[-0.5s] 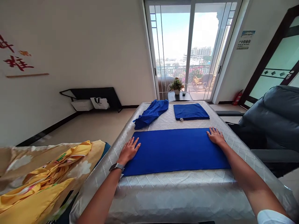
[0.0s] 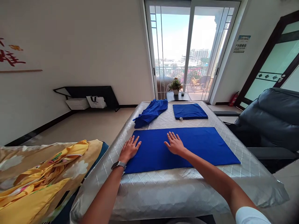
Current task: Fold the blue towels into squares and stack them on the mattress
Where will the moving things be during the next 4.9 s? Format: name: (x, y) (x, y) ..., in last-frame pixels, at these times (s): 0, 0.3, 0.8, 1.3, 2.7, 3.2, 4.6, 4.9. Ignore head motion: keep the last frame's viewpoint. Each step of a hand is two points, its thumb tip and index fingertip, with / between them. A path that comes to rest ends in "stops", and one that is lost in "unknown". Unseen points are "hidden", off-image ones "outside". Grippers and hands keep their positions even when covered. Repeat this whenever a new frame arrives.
left hand: (140, 143)/(138, 136) (140, 142)/(138, 136) (139, 141)/(138, 135) (141, 158)/(139, 148) (139, 162)/(141, 153) (135, 153)/(133, 146) (139, 134)/(137, 130) (140, 133)/(136, 129)

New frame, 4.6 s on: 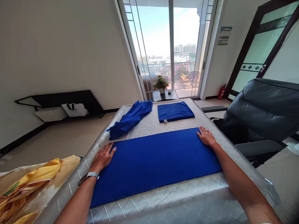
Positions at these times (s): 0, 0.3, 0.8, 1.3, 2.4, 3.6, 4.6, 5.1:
blue towel: (158, 162) (158, 162) (158, 162) (155, 162) (150, 166) (138, 168) (144, 172) (216, 162)
left hand: (114, 149)/(112, 143) (114, 147)/(110, 143) (167, 148)/(166, 148) (230, 171)/(223, 167) (170, 174)/(170, 169) (83, 210)/(88, 205) (8, 201)/(36, 169) unknown
right hand: (197, 132)/(199, 127) (198, 131)/(199, 126) (201, 128)/(201, 125) (202, 127)/(200, 126) (172, 120)/(172, 120) (111, 140)/(109, 139) (184, 108)/(183, 105) (237, 85)/(235, 82)

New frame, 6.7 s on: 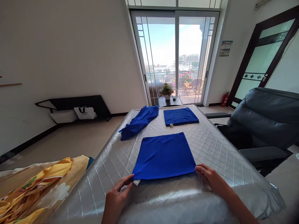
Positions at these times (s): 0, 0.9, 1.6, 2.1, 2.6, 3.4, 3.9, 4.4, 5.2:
blue towel: (164, 156) (162, 161) (164, 152) (163, 155) (164, 158) stops
left hand: (134, 181)/(133, 176) (122, 136)/(123, 134) (138, 169)/(138, 170) (133, 178)/(135, 177) (132, 184)/(135, 182) (179, 168)/(178, 158) (157, 174)/(153, 162) (147, 175)/(139, 166) (159, 157)/(154, 149)
right hand: (198, 172)/(192, 172) (196, 128)/(194, 128) (192, 162)/(190, 162) (197, 170)/(192, 170) (197, 176)/(192, 177) (183, 164)/(182, 155) (181, 167)/(184, 155) (180, 153)/(183, 145) (179, 150)/(182, 142)

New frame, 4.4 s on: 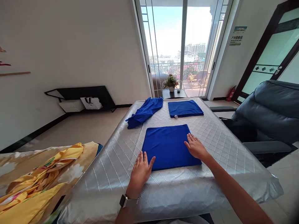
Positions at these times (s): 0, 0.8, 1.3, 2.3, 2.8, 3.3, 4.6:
left hand: (153, 160)/(145, 152) (164, 145)/(158, 137) (152, 146)/(146, 139) (182, 137)/(178, 131) (158, 132)/(154, 128) (152, 133)/(148, 129) (151, 133)/(149, 128)
right hand: (184, 142)/(187, 135) (183, 139)/(186, 133) (181, 132)/(183, 127) stops

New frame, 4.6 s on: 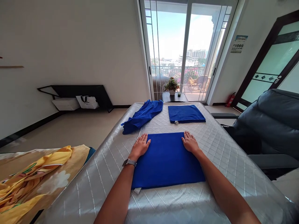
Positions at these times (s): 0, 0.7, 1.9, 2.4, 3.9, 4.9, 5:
left hand: (150, 141)/(147, 135) (149, 141)/(147, 134) (184, 140)/(181, 134) (152, 139)/(147, 134) (152, 139)/(147, 134) (172, 138)/(167, 133) (162, 138)/(157, 133)

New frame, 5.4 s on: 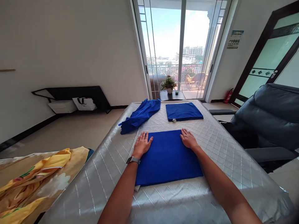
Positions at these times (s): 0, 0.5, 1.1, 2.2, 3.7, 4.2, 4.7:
left hand: (152, 138)/(147, 132) (152, 138)/(147, 133) (152, 136)/(148, 131) (151, 147)/(143, 140) (174, 157)/(169, 146) (149, 163)/(142, 152) (152, 159)/(144, 150)
right hand: (181, 135)/(181, 129) (181, 135)/(182, 129) (180, 138)/(183, 132) (181, 139)/(183, 132) (182, 147)/(184, 139) (182, 148)/(185, 140) (184, 161)/(187, 150)

